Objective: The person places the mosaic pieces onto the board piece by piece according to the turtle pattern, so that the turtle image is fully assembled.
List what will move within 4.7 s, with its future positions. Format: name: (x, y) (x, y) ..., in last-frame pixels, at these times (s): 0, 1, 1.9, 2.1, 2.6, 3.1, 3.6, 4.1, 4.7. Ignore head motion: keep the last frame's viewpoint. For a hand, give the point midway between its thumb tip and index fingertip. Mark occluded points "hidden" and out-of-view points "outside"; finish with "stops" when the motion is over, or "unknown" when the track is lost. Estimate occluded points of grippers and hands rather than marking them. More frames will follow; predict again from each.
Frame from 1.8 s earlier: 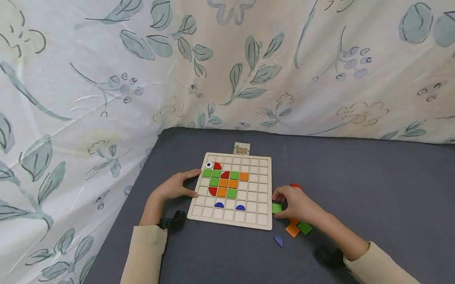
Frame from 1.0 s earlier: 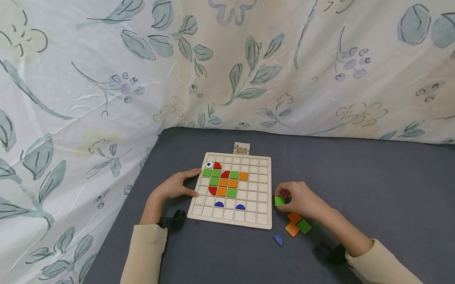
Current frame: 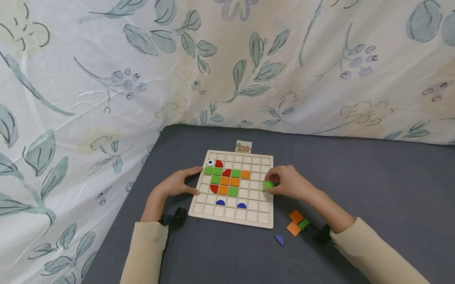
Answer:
green square tile: (269, 185) (244, 183) stops
right hand: (268, 187) (242, 185) (252, 186) (261, 189) (282, 198) (296, 213) (294, 220) stops

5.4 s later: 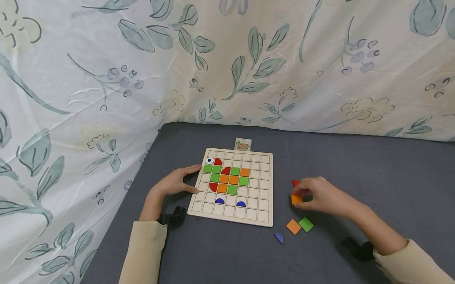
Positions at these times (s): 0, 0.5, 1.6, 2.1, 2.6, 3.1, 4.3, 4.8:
orange square tile: (296, 200) (272, 191) (243, 186) (243, 188) stops
red quarter-circle tile: (296, 183) (296, 183) (296, 183) (296, 183) hidden hidden (298, 178) (280, 172)
right hand: (296, 203) (271, 194) (240, 190) (240, 192) (257, 179) (287, 179) (299, 181) (279, 175)

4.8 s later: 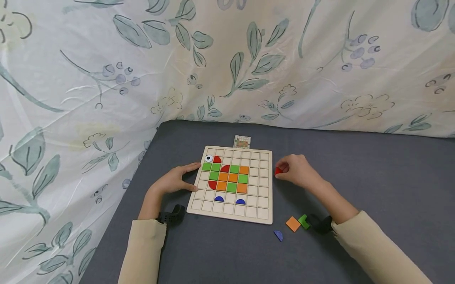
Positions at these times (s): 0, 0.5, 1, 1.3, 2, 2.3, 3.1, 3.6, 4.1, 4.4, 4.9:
red quarter-circle tile: (279, 170) (255, 167) (253, 170) stops
orange square tile: (293, 224) (293, 224) (293, 224) (293, 224) (293, 224) (293, 224) (293, 225) (294, 225) (294, 221) (295, 211) (284, 196)
right hand: (279, 173) (254, 169) (251, 172) (252, 172) (272, 189) (282, 200) (291, 226) (292, 232) (292, 226) (294, 215) (282, 200)

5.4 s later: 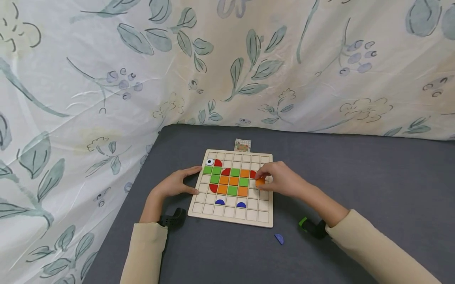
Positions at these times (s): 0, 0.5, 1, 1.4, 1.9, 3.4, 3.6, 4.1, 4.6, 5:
green square tile: (303, 223) (303, 223) (303, 223) (303, 223) (303, 223) (307, 225) (307, 226) (308, 226) (308, 215) (297, 204)
right hand: (258, 186) (253, 185) (251, 185) (251, 184) (267, 192) (307, 232) (307, 233) (305, 232) (306, 220) (297, 207)

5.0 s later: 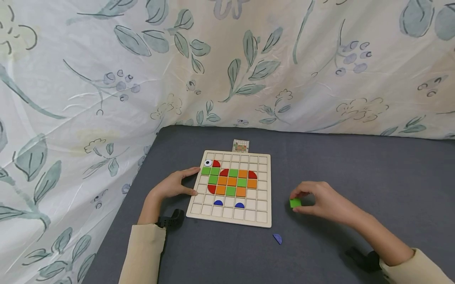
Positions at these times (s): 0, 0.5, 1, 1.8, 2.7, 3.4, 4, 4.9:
green square tile: (295, 204) (266, 188) (253, 190) stops
blue semicircle tile: (278, 238) (278, 238) (278, 238) (278, 238) (278, 238) (274, 226) (271, 216) (261, 182)
right hand: (295, 207) (265, 191) (251, 193) (249, 196) (270, 232) (276, 243) (271, 222) (262, 185)

